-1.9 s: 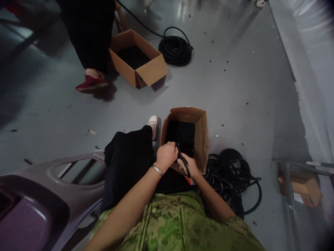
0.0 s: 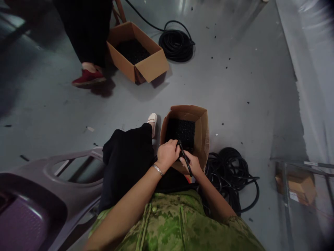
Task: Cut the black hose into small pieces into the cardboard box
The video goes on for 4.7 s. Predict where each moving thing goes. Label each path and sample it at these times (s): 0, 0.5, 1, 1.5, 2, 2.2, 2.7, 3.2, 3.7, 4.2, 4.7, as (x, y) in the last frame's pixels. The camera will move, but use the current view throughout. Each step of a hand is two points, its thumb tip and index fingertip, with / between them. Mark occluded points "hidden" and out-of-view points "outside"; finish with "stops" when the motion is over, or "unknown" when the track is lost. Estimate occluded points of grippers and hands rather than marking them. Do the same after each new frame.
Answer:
right hand: (180, 158)/(179, 152) (180, 158)/(178, 152) (181, 160)/(178, 155) (179, 160)/(178, 155) (178, 157)/(177, 150) (180, 156)/(178, 149) (180, 158)/(178, 156) (179, 160)/(179, 160) (179, 158)/(177, 154) (181, 158)/(180, 152) (180, 158)/(179, 152)

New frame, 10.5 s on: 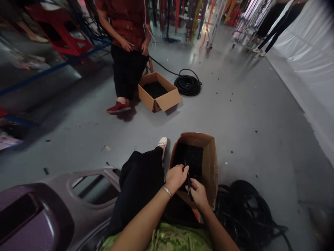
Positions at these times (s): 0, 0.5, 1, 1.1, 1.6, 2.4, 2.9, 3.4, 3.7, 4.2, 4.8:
black-handled scissors: (188, 181) (195, 183) (190, 180) (191, 180) (190, 181) (191, 183) (191, 184) (192, 182) (192, 182) (191, 183) (191, 187)
left hand: (186, 166)/(184, 171) (182, 164)/(182, 162) (182, 164)/(183, 161) (183, 164)/(184, 161) (183, 165)/(184, 161) (183, 166)/(184, 164) (184, 165)/(183, 165) (184, 166)/(184, 166) (185, 166)/(184, 166) (185, 168)/(185, 168) (185, 171)/(184, 172)
right hand: (186, 186)/(185, 181) (191, 185)/(190, 183) (188, 186)/(187, 183) (187, 185)/(187, 182) (187, 185)/(186, 185) (188, 185)/(187, 191) (189, 186)/(188, 189) (189, 184)/(187, 184) (188, 182)/(186, 180) (187, 183)/(186, 180) (188, 187)/(190, 195)

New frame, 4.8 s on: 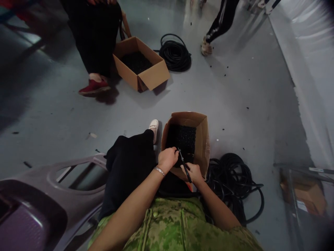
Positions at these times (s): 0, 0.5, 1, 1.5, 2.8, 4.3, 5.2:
left hand: (178, 151)/(176, 152) (177, 153)/(175, 155) (177, 151)/(176, 151) (174, 146)/(175, 143) (177, 148)/(177, 147) (177, 149)/(176, 148) (178, 150)/(178, 151)
right hand: (181, 165)/(184, 171) (180, 169)/(182, 176) (182, 166)/(185, 174) (182, 163)/(181, 161) (182, 163)/(183, 166) stops

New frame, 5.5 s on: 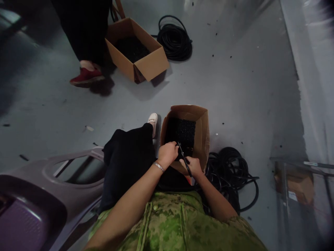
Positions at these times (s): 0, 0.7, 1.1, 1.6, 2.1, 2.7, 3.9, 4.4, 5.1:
black-handled scissors: (184, 158) (185, 159) (189, 156) (189, 139) (192, 138) (189, 147) (185, 154) stops
left hand: (177, 146)/(176, 147) (177, 148)/(175, 149) (175, 144)/(176, 140) (177, 145)/(177, 138) (176, 146)/(177, 142) (175, 141)/(176, 138) stops
right hand: (180, 159)/(184, 165) (179, 159)/(183, 167) (182, 157)/(184, 161) (181, 142)/(180, 144) (183, 141)/(183, 139) (183, 149)/(183, 147) (180, 157)/(180, 158) stops

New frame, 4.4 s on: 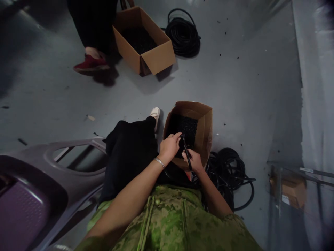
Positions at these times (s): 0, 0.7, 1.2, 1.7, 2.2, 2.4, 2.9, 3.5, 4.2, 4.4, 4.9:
long black hose: (181, 135) (181, 136) (181, 138) (180, 138) (181, 138) (181, 138) (182, 138) (182, 140) stops
left hand: (179, 138)/(181, 134) (179, 138)/(181, 135) (179, 140)/(181, 137) (179, 140)/(180, 137) (180, 139)/(180, 137) (180, 140)/(181, 137) (181, 140)/(182, 137) (181, 141)/(182, 139) (180, 144)/(180, 143) (181, 144)/(180, 144) (180, 141)/(180, 139)
right hand: (182, 153)/(182, 154) (182, 153)/(182, 155) (183, 154)/(185, 159) (182, 155)/(185, 161) (183, 153)/(182, 156) (183, 152)/(182, 153) (182, 150)/(181, 148) (183, 153)/(186, 159) (182, 155)/(185, 163) stops

